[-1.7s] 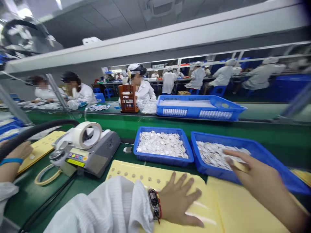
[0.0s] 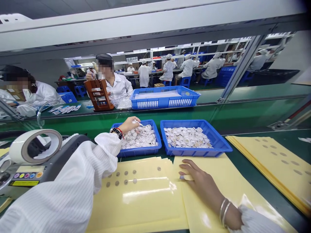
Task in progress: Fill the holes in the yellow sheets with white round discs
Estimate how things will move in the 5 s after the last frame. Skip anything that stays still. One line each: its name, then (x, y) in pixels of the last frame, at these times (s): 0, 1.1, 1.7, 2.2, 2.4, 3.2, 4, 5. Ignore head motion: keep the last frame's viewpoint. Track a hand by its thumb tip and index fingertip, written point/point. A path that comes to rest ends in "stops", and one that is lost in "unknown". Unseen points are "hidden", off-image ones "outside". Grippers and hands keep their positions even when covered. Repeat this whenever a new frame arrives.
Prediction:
yellow-handled picking tool: (187, 177) (186, 177) (186, 176) (186, 174) (175, 165) (167, 160) (165, 165) (161, 169)
handful of white round discs: (137, 123) hidden (129, 122) (136, 134) (147, 154) (137, 177) (134, 169) (134, 169)
white round disc: hidden hidden hidden hidden hidden (149, 164) (144, 158) (144, 157)
right hand: (187, 172)/(181, 168) (187, 174)/(180, 168) (186, 173)/(180, 169) (184, 169)/(177, 164) (162, 162)/(160, 157) (151, 161)/(154, 171) (162, 161)/(166, 165) (159, 165)/(162, 170)

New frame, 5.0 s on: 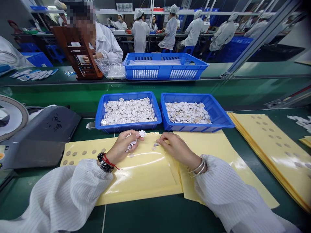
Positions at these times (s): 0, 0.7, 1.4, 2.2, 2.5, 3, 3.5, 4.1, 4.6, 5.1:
yellow-handled picking tool: (159, 144) (155, 136) (154, 135) (154, 136) (154, 136) (156, 135) (154, 136) (145, 156) (143, 143) (144, 138)
handful of white round discs: (131, 146) (131, 146) (132, 146) (132, 146) (132, 146) (133, 146) (132, 147) (118, 139) (120, 141) (122, 141)
left hand: (141, 133)/(140, 137) (142, 134)/(142, 139) (142, 135)/(143, 141) (142, 135)/(144, 142) (142, 135)/(144, 142) (142, 136)/(143, 142) (142, 138)/(144, 144) (123, 126)/(128, 133) (125, 129)/(130, 134) (124, 129)/(134, 133)
right hand: (157, 140)/(160, 144) (148, 135)/(155, 138) (145, 133)/(152, 137) (145, 134)/(152, 137) (145, 133)/(152, 137) (146, 134)/(153, 136) (146, 135)/(147, 138) (140, 165)/(139, 146) (138, 143)/(143, 146) (133, 144)/(142, 142)

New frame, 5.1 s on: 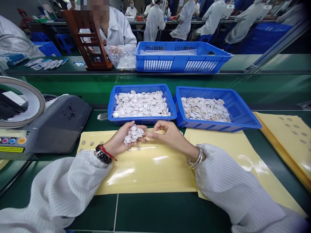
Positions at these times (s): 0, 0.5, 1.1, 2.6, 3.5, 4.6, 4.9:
yellow-handled picking tool: (157, 133) (157, 132) (158, 132) (152, 135) (151, 135) (181, 112) (156, 135)
handful of white round discs: (134, 135) (132, 136) (131, 136) (133, 141) (133, 141) (132, 137) (130, 136)
white round disc: hidden hidden (137, 131) (137, 132) (138, 132) (175, 105) hidden
left hand: (135, 122)/(146, 127) (138, 125)/(144, 128) (136, 129)/(144, 129) (141, 132)/(150, 134) (143, 132)/(148, 135) (139, 126)/(145, 124) (135, 125)/(145, 125)
right hand: (146, 138)/(155, 137) (147, 130)/(155, 132) (149, 129)/(156, 132) (141, 134)/(151, 136) (141, 135)/(151, 136) (171, 109)/(173, 106) (154, 131)/(156, 136)

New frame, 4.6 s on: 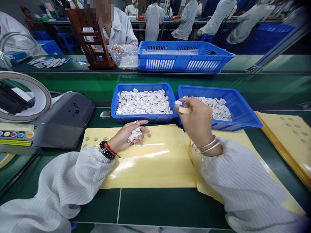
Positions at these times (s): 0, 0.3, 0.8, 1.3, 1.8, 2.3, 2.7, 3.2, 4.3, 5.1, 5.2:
yellow-handled picking tool: (184, 110) (158, 132) (157, 131) (151, 128) (155, 128) (155, 127) (154, 129) (154, 129) (156, 126) (193, 101) (151, 131)
left hand: (142, 123)/(148, 122) (137, 122)/(147, 123) (139, 120)/(145, 125) (148, 130)/(148, 128) (143, 123)/(144, 134) (142, 124)/(144, 129) (141, 124)/(144, 131) (141, 124)/(144, 133) (142, 124)/(145, 130) (138, 120)/(144, 122) (135, 120)/(143, 122)
right hand: (174, 107)/(176, 104) (156, 128)/(158, 133) (150, 134)/(157, 132) (147, 127)/(154, 129) (146, 126)/(153, 129) (149, 122)/(156, 127) (144, 127)/(154, 130) (144, 127)/(153, 131) (149, 124)/(153, 127) (176, 105)/(181, 102) (153, 128)/(154, 133)

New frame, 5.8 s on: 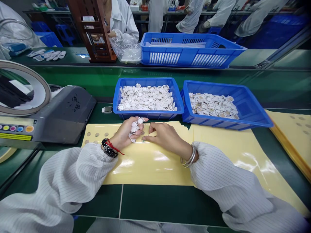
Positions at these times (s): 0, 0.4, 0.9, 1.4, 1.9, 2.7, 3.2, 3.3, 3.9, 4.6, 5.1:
yellow-handled picking tool: (152, 135) (155, 125) (155, 125) (155, 124) (155, 125) (152, 123) (196, 101) (201, 98) (199, 156) (200, 143) (208, 154)
blank yellow sheets: (242, 165) (242, 165) (242, 165) (242, 165) (242, 165) (242, 165) (242, 165) (242, 165) (242, 165) (245, 170) (250, 172)
white round disc: (140, 120) (143, 123) (143, 123) (143, 123) (142, 123) (144, 122) (185, 92) hidden hidden hidden hidden
left hand: (139, 118)/(147, 119) (141, 121)/(144, 127) (142, 121)/(145, 129) (142, 121)/(144, 130) (142, 121)/(145, 129) (142, 120)/(146, 124) (139, 119)/(147, 122) (139, 118)/(143, 123) stops
right hand: (145, 138)/(151, 135) (147, 121)/(155, 125) (145, 122)/(154, 125) (145, 122)/(154, 125) (146, 121)/(154, 125) (152, 119)/(154, 121) (187, 100)/(185, 95) (198, 101)/(199, 87) (189, 156)/(187, 137) (206, 144)/(189, 127) (214, 150)/(194, 134)

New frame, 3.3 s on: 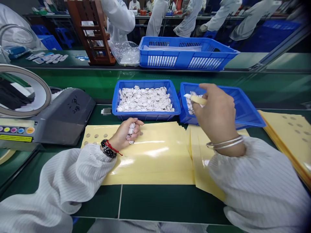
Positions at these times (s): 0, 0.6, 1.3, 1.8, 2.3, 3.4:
yellow-handled picking tool: (196, 99) (196, 155) (197, 143) (205, 153) (214, 149) (216, 139)
blank yellow sheets: (238, 166) (238, 166) (241, 169) (247, 171) (266, 174) (256, 168)
right hand: (193, 103)/(194, 89) (187, 156)/(185, 138) (203, 144)/(186, 128) (210, 149)/(192, 134) (203, 146)/(197, 138) (197, 138)/(195, 132)

